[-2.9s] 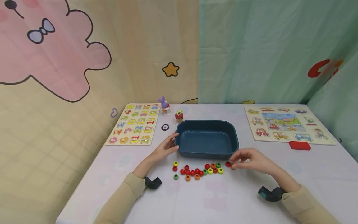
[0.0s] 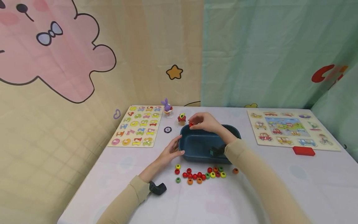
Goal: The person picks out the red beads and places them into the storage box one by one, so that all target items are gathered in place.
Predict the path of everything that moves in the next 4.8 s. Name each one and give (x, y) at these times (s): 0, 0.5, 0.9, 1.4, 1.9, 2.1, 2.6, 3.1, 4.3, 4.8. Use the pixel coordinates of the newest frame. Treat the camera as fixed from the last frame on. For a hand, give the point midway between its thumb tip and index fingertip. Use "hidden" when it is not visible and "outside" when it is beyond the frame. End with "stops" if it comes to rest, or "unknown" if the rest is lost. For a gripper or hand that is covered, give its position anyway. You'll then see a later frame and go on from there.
red bead: (191, 125) (188, 137) stops
red bead: (218, 174) (218, 174) (218, 174) (218, 174) (218, 174) (218, 174) (218, 174) (217, 174) (214, 147) (198, 126)
right hand: (188, 125) (185, 137) (186, 139) (188, 130) (212, 152) (216, 167) (216, 177) (217, 177) (214, 150) (196, 126)

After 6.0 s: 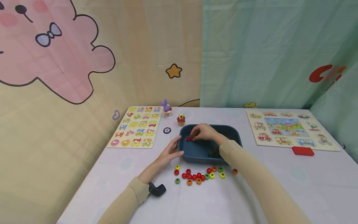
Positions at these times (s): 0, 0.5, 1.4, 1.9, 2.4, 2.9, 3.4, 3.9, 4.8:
red bead: (209, 170) (209, 170) (209, 170) (209, 170) (209, 170) (209, 171) (209, 171) (209, 171) (198, 121)
right hand: (190, 139) (190, 138) (205, 146) (209, 171) (207, 171) (207, 172) (207, 172) (206, 172) (197, 121)

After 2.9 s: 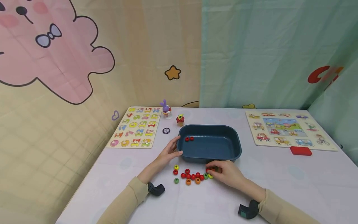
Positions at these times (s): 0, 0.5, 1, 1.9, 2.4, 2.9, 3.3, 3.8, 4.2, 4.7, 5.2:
red bead: (208, 170) (208, 171) (208, 170) (197, 121) (194, 132) (196, 138) stops
right hand: (206, 171) (206, 172) (205, 172) (196, 121) (193, 132) (194, 138) (194, 139) (196, 129) (203, 154) (202, 180) (200, 181)

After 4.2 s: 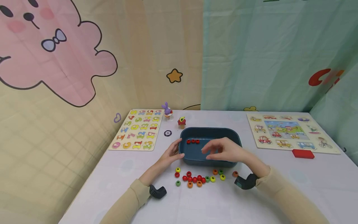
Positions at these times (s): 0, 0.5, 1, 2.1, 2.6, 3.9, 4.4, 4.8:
red bead: (203, 180) (203, 180) (203, 180) (206, 169) (204, 134) (204, 142) stops
right hand: (204, 156) (203, 182) (201, 183) (205, 172) (203, 135) (202, 142) (200, 141) (200, 139)

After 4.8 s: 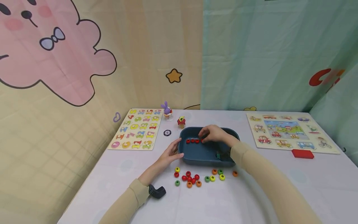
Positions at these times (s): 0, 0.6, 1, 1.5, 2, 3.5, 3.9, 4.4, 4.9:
red bead: (197, 177) (197, 177) (197, 177) (196, 176) (199, 140) (207, 142) stops
right hand: (200, 139) (195, 160) (196, 177) (194, 177) (198, 141) (203, 134) (193, 148) (191, 178) (191, 178)

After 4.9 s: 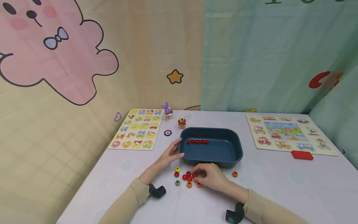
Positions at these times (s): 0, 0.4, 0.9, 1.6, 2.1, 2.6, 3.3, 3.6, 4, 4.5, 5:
red bead: (195, 176) (194, 175) (195, 140) (190, 139) (188, 145) stops
red bead: (189, 174) (189, 174) (189, 174) (189, 174) (189, 174) (189, 174) (189, 174) (189, 175) (188, 175) (188, 160) (190, 129)
right hand: (191, 177) (191, 177) (192, 140) (186, 139) (184, 144) (185, 131) (186, 177) (186, 175) (188, 176) (187, 159) (188, 130)

